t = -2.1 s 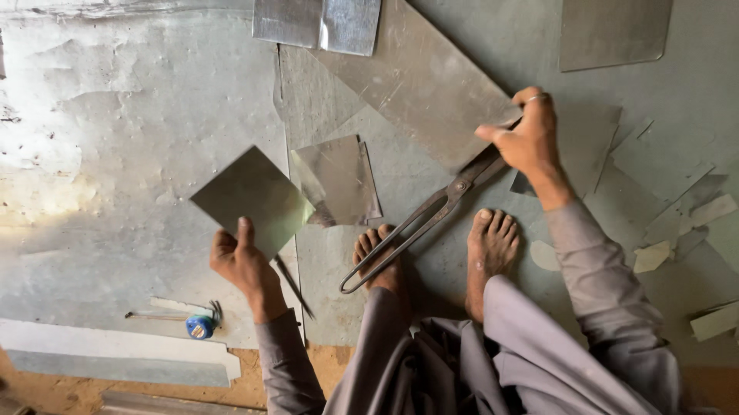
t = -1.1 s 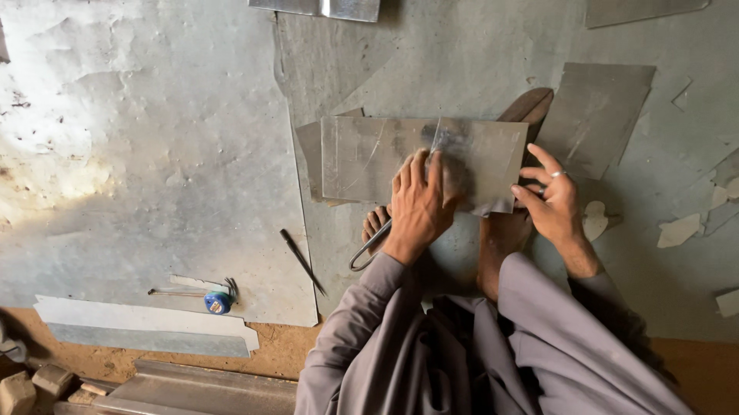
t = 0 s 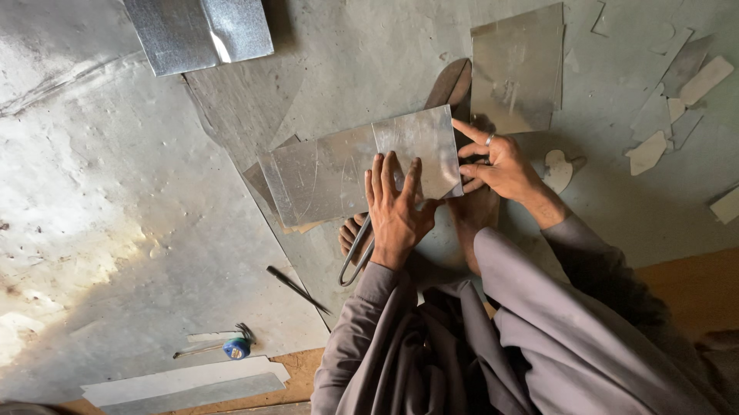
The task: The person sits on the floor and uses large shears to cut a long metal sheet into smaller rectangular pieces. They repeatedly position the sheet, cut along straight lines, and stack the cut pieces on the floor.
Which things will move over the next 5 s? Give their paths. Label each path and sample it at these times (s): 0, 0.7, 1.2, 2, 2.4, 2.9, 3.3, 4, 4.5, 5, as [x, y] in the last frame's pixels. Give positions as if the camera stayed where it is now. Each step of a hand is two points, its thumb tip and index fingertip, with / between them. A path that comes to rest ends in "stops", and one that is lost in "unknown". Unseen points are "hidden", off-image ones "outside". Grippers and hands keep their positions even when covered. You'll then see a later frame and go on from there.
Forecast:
square metal template: [417, 154] [417, 154] [415, 153] [510, 83] [513, 86] [492, 115] [492, 120] stops
scratched rectangular metal sheet: [360, 167] [361, 165] [359, 165] [428, 70] [424, 67] [405, 90] [404, 93] [400, 94] stops
left hand: [437, 202]/[416, 158] [437, 199]/[418, 158] [430, 197]/[417, 156] [348, 291]/[349, 265] [357, 300]/[358, 278] [351, 307]/[362, 279] [353, 309]/[365, 280] [356, 287]/[340, 263] [355, 274]/[339, 276] [343, 264]/[328, 270]
right hand: [462, 171]/[454, 121] [463, 165]/[453, 118] [444, 163]/[450, 125] [505, 112]/[539, 96] [500, 115]/[541, 93] [485, 146]/[516, 133] [484, 146]/[513, 136] [483, 147]/[512, 137] [478, 150]/[509, 138] [482, 147]/[513, 131]

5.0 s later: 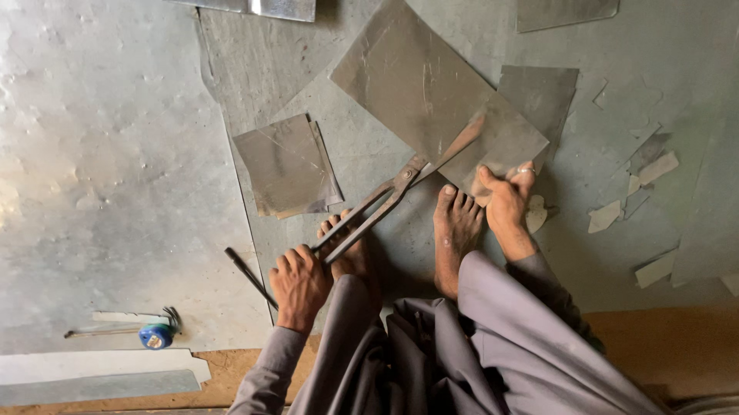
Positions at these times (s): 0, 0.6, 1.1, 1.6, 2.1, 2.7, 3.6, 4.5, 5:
large metal shears: [406, 179] [423, 173] [421, 167] [441, 143] stops
square metal template: [492, 146] [487, 153] [501, 159] [426, 196] [252, 181] [257, 176] [434, 171] stops
scratched rectangular metal sheet: [430, 98] [418, 95] [398, 73] [398, 73] [388, 78] [386, 81] [415, 166] stops
cut rectangular metal piece: hidden hidden [501, 160] [425, 198] [290, 174] [286, 163] stops
left hand: [324, 257]/[306, 261] [353, 252]/[337, 249] [356, 247]/[320, 239] [381, 216]/[356, 199] [250, 190]/[239, 189] [257, 197]/[256, 192] [436, 221]/[434, 167] [438, 218]/[440, 173] [434, 219]/[434, 174]
right hand: [483, 170]/[511, 163] [473, 178]/[497, 181] [489, 184]/[516, 177] [430, 212]/[461, 208] [413, 139]/[464, 79] [426, 129]/[454, 107] [468, 197]/[475, 152] [467, 194]/[469, 150] [463, 193]/[468, 151]

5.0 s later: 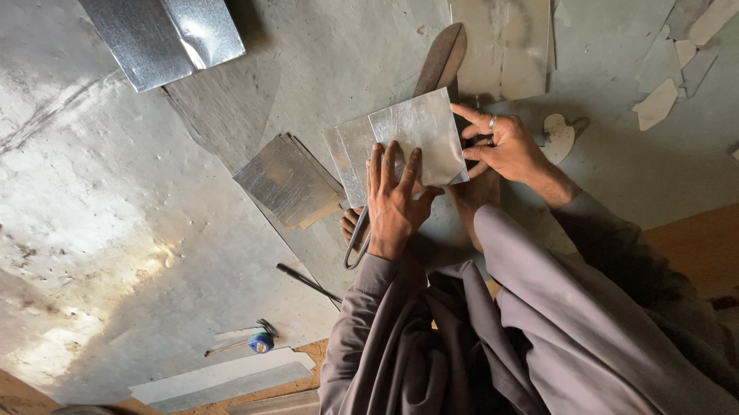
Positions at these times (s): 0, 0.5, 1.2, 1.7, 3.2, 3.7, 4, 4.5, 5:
large metal shears: [424, 95] [424, 95] [424, 95] [401, 143] [405, 154] [404, 154] [403, 154] [407, 152] [416, 138]
square metal template: [418, 141] [417, 140] [419, 137] [499, 55] [482, 92] [481, 85] [481, 88] [481, 86] [479, 78]
scratched rectangular metal sheet: [393, 148] [391, 147] [389, 145] [450, 58] [428, 80] [430, 81] [428, 83] [428, 82] [421, 79]
left hand: [438, 192]/[418, 149] [438, 190]/[419, 148] [439, 187]/[419, 143] [348, 273]/[349, 250] [357, 292]/[365, 271] [352, 300]/[365, 279] [355, 302]/[367, 280] [366, 271]/[344, 252] [363, 254]/[348, 256]
right hand: [464, 152]/[454, 105] [467, 153]/[454, 104] [436, 157]/[446, 115] [490, 91]/[532, 65] [469, 117]/[498, 107] [470, 121]/[498, 107] [470, 121]/[498, 106] [470, 121]/[505, 109] [471, 112]/[506, 92]

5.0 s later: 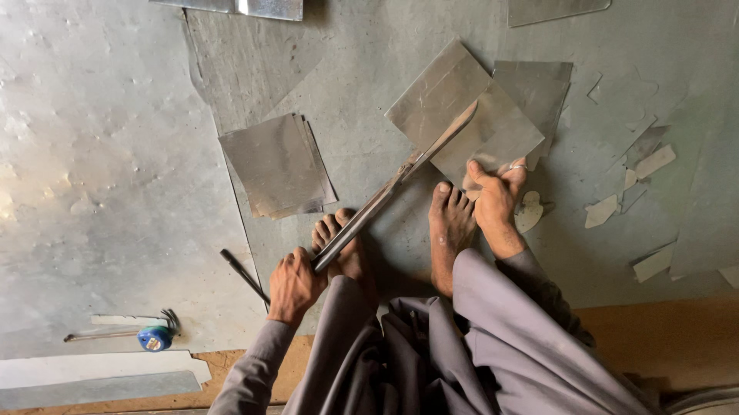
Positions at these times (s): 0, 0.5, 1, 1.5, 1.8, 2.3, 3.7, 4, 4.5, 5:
large metal shears: [406, 171] [407, 167] [415, 168] [424, 160] [402, 170] [478, 98] stops
square metal template: [487, 138] [483, 148] [477, 151] [486, 165] [460, 168] [307, 188] [295, 193] [284, 194] [264, 221] [189, 211]
scratched rectangular metal sheet: [458, 118] [452, 120] [443, 124] [436, 75] stops
long metal sheet strip: [558, 10] [558, 10] [558, 10] [558, 10] [558, 10] [558, 10] outside [476, 33] [414, 58] [421, 87]
cut rectangular metal piece: hidden hidden hidden [487, 167] [461, 170] [297, 181] [274, 170] stops
left hand: [323, 264]/[304, 263] [325, 259]/[303, 259] [347, 258]/[315, 235] [341, 250]/[314, 247] [346, 253]/[305, 250] [293, 203]/[278, 196] [284, 216]/[281, 214] [268, 216]/[267, 219] [243, 233]/[243, 248] [179, 238]/[184, 243]
right hand: [473, 163]/[502, 158] [468, 174]/[495, 168] [460, 179]/[485, 177] [475, 185]/[499, 181] [453, 198]/[472, 207] [375, 213]/[381, 185] outside [432, 170]/[419, 171] [464, 66]/[475, 59] [437, 137]/[434, 142]

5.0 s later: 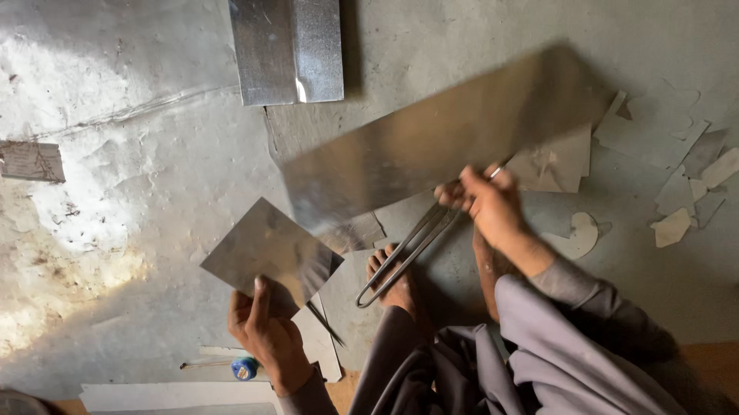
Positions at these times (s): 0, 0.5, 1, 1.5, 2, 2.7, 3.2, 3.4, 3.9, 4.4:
large metal shears: [445, 207] [445, 207] [445, 207] [445, 207] [445, 207] [445, 207] [445, 207] [445, 207] [446, 202] [410, 258]
square metal template: [271, 261] [408, 228] [475, 183] [476, 179] [475, 182] [471, 181] [473, 180] [476, 179] [515, 167] [518, 153]
long metal sheet strip: [445, 136] [402, 172] [386, 164] [389, 162] [387, 165] [381, 165] [378, 165] [380, 164] [413, 149] [411, 134]
left hand: [266, 282]/[269, 285] [388, 239]/[382, 230] [473, 223]/[460, 172] [481, 225]/[476, 174] [476, 229]/[477, 179] [472, 228]/[470, 177] [470, 225]/[472, 174] [469, 226]/[471, 174] [377, 293]/[385, 274] [350, 363]/[354, 344]
right hand: [467, 175]/[464, 180] [535, 200]/[554, 178] [513, 204]/[528, 161] [511, 204]/[518, 156] [507, 205]/[516, 158] [506, 206]/[515, 161] [475, 198]/[494, 174] [480, 197]/[491, 174] [512, 187]/[540, 173] [516, 178]/[548, 170]

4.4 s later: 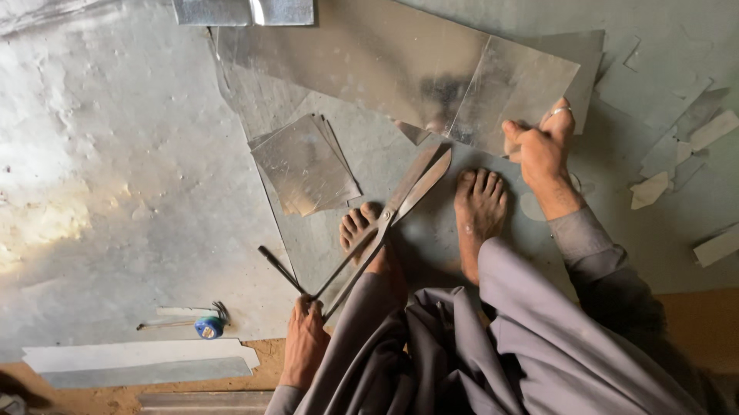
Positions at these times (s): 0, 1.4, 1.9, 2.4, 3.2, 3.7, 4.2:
large metal shears: [388, 216] [408, 181] [417, 168] [420, 160] [427, 155] stops
square metal template: [513, 98] [495, 128] [498, 120] [515, 116] [513, 126] [509, 127] [523, 130]
long metal sheet strip: [393, 67] [387, 67] [400, 67] [420, 44] [419, 43] [403, 22] [403, 22]
left hand: [318, 323]/[322, 304] [349, 286]/[335, 271] [349, 267]/[331, 274] [349, 250]/[328, 256] [365, 247]/[343, 246] [359, 231]/[339, 238] [364, 233]/[337, 237]
right hand: [507, 128]/[543, 120] [487, 158]/[513, 156] [492, 152]/[518, 151] [507, 144]/[533, 142] [502, 155]/[528, 154] [494, 159]/[520, 158] [513, 156]/[541, 158]

